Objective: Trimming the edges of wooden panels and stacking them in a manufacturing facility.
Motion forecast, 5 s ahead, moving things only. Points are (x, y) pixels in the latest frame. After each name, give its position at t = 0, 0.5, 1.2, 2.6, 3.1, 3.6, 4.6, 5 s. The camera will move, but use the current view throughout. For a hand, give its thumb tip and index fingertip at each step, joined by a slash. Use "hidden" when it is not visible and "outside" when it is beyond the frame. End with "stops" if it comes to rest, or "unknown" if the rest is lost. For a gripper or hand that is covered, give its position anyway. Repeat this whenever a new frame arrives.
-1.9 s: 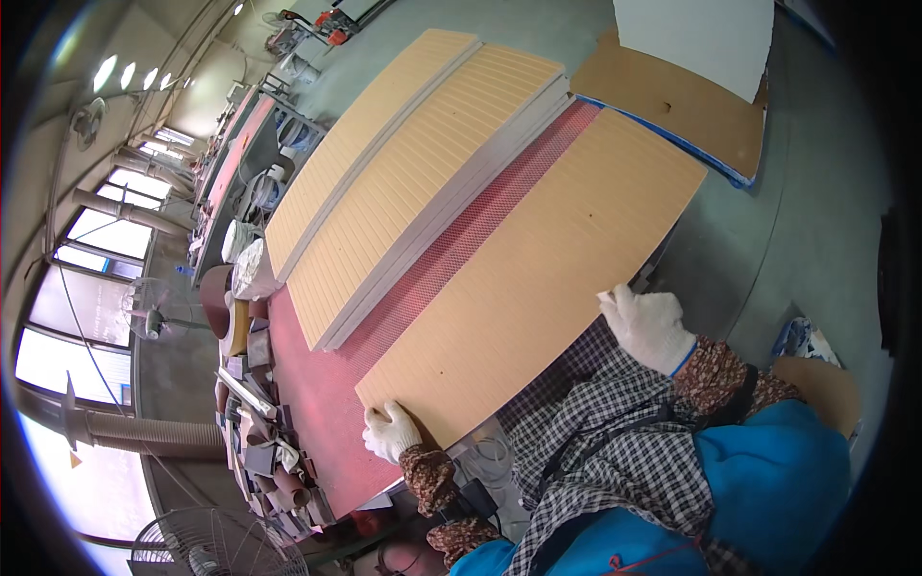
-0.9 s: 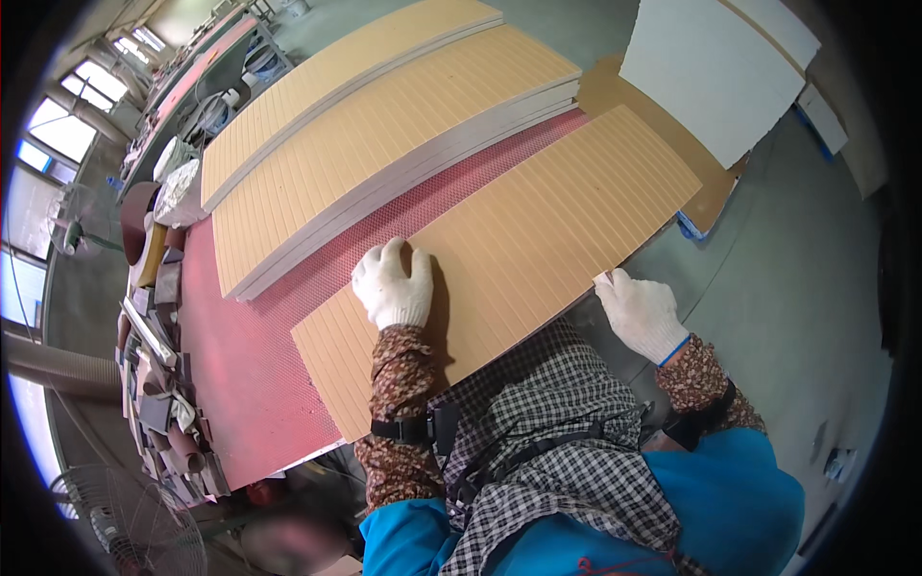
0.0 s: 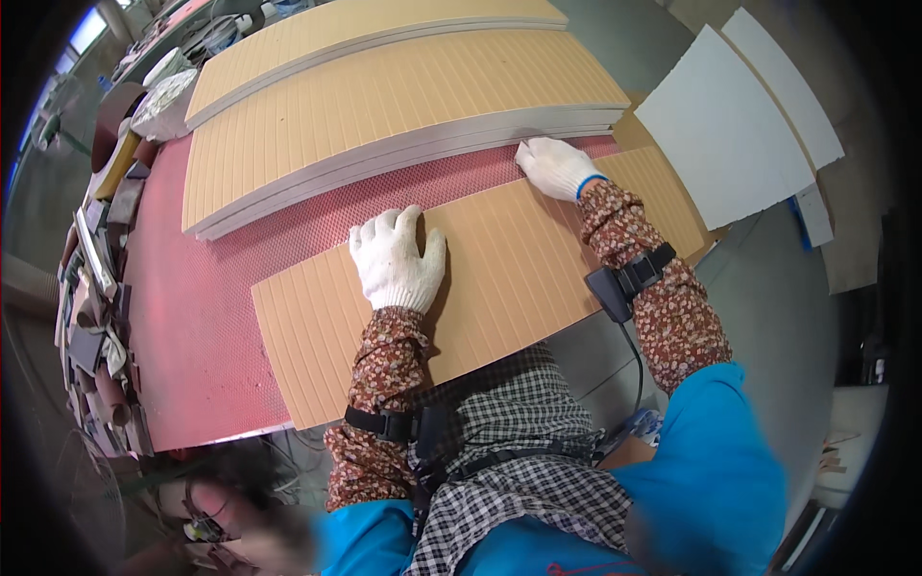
small folded sandpaper piece: (523, 145) (587, 267) (591, 313) (564, 241) (587, 292) (520, 151) (592, 314) (577, 308)
right hand: (520, 157)/(528, 160) (582, 282)/(591, 282) (585, 328)/(592, 319) (566, 258)/(570, 253) (585, 308)/(589, 300) (515, 159)/(530, 167) (586, 324)/(593, 321) (571, 318)/(582, 313)

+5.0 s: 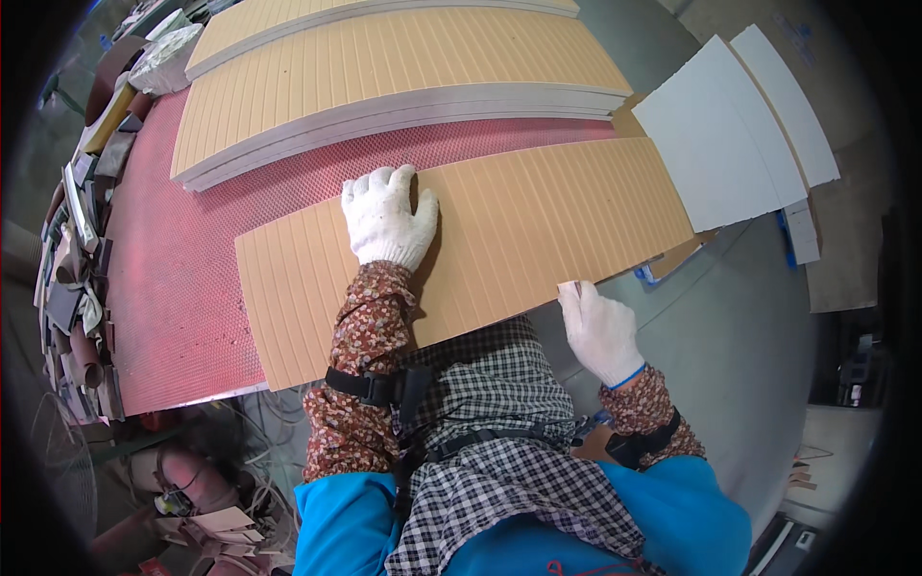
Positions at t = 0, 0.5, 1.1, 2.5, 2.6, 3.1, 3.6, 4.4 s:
grooved tan wooden panel: (480, 240) (469, 246) (473, 244) (465, 249) stops
small folded sandpaper piece: (568, 287) (511, 134) (539, 195) (507, 142) (500, 132) (515, 156) (564, 298) (528, 218)
right hand: (561, 296)/(572, 293) (505, 145)/(520, 152) (542, 210)/(546, 207) (508, 153)/(515, 154) (498, 142)/(507, 145) (519, 177)/(520, 169) (558, 309)/(566, 309) (528, 235)/(534, 230)

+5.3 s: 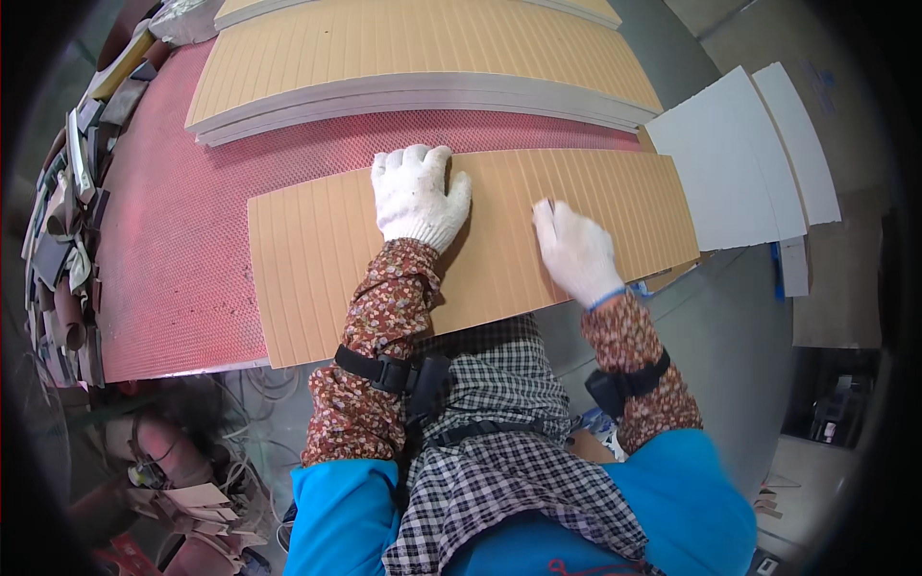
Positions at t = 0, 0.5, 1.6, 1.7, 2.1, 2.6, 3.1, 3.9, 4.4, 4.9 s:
grooved tan wooden panel: (483, 235) (485, 234) (478, 239) (475, 239) (474, 241) (478, 235) (506, 234) (534, 217) (559, 224) (541, 221)
small folded sandpaper piece: (543, 204) (555, 311) (525, 176) (513, 148) (499, 123) (548, 280) (543, 299) (546, 283) (574, 279) (571, 259)
left hand: (460, 175)/(445, 155) (458, 175)/(442, 154) (460, 177)/(445, 157) (458, 177)/(443, 157) (455, 179)/(441, 161) (458, 175)/(443, 154) (411, 200)/(391, 175) (309, 253)/(271, 238) (350, 226)/(310, 205) (426, 181)/(402, 152)
right hand: (544, 226)/(545, 212) (548, 320)/(561, 325) (528, 197)/(530, 190) (516, 164)/(520, 159) (495, 135)/(507, 139) (541, 295)/(551, 291) (535, 307)/(553, 317) (541, 293)/(555, 300) (566, 290)/(580, 292) (573, 271)/(576, 269)

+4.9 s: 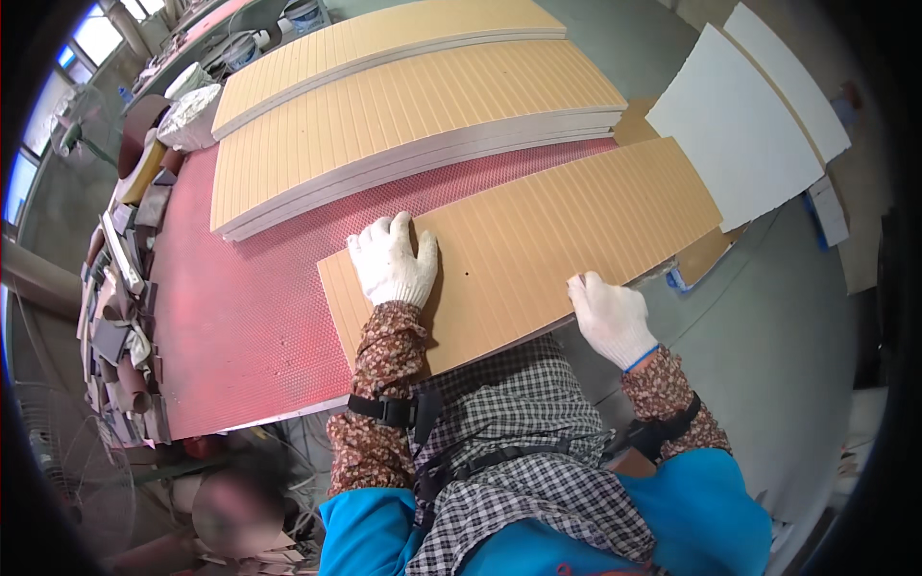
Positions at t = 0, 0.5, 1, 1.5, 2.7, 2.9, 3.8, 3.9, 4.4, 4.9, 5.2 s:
small folded sandpaper piece: (576, 279) (517, 157) (536, 180) (596, 305) (499, 155) (511, 157) (578, 315) (577, 314) (518, 183) (508, 167) (552, 246)
right hand: (579, 291)/(585, 287) (516, 162)/(529, 171) (540, 193)/(545, 193) (590, 318)/(595, 309) (505, 165)/(515, 168) (515, 169)/(520, 168) (576, 326)/(583, 322) (575, 324)/(581, 319) (521, 199)/(526, 196) (513, 185)/(516, 177) (557, 265)/(559, 255)

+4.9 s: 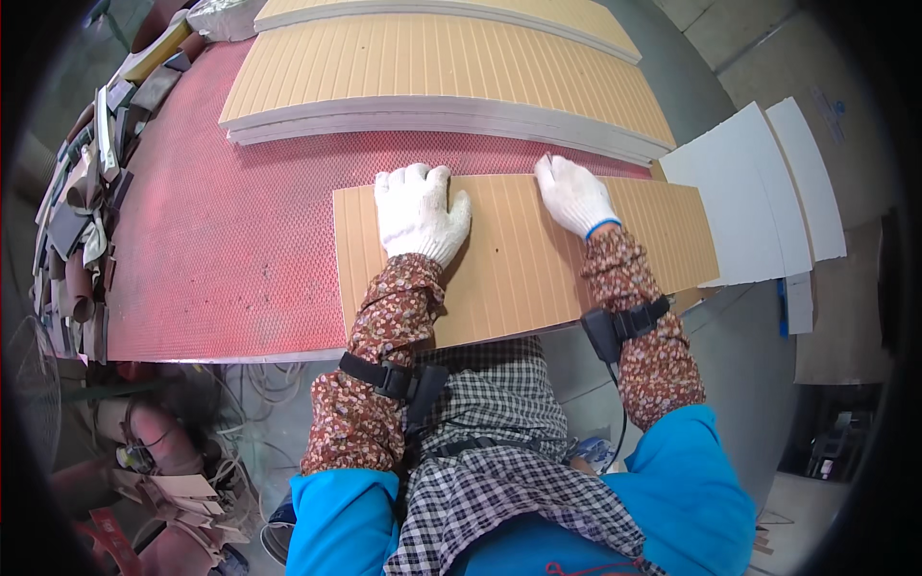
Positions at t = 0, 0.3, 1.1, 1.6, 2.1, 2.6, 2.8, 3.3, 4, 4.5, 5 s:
small folded sandpaper piece: (545, 158) (568, 247) (566, 319) (539, 166) (545, 181) (567, 317) (558, 324) (551, 269) (518, 142) (553, 283) (545, 325)
right hand: (545, 177)/(548, 170) (569, 266)/(571, 257) (562, 328)/(573, 330) (538, 177)/(543, 182) (543, 199)/(546, 192) (560, 326)/(570, 325) (550, 334)/(563, 337) (548, 286)/(551, 277) (515, 155)/(523, 160) (549, 299)/(550, 286) (537, 333)/(551, 340)

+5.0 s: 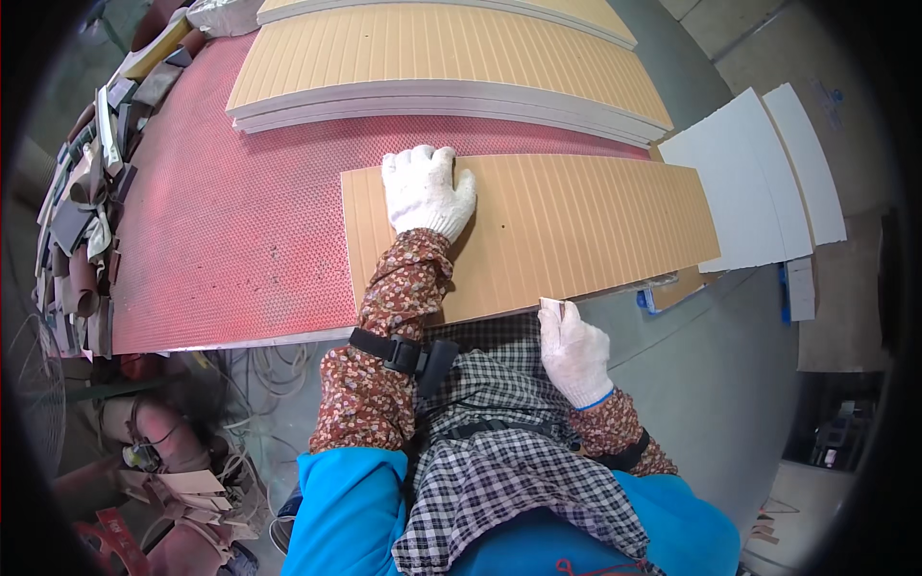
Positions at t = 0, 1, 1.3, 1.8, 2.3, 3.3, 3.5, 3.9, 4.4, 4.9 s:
small folded sandpaper piece: (550, 304) (502, 128) (531, 196) (550, 306) (538, 291) (517, 175) (529, 239) (536, 308) (525, 279) (490, 127)
right hand: (542, 311)/(556, 319) (504, 134)/(509, 142) (533, 217)/(535, 205) (541, 315)/(554, 319) (530, 303)/(540, 300) (515, 192)/(520, 188) (526, 258)/(531, 251) (526, 317)/(542, 320) (521, 293)/(527, 287) (485, 143)/(493, 146)

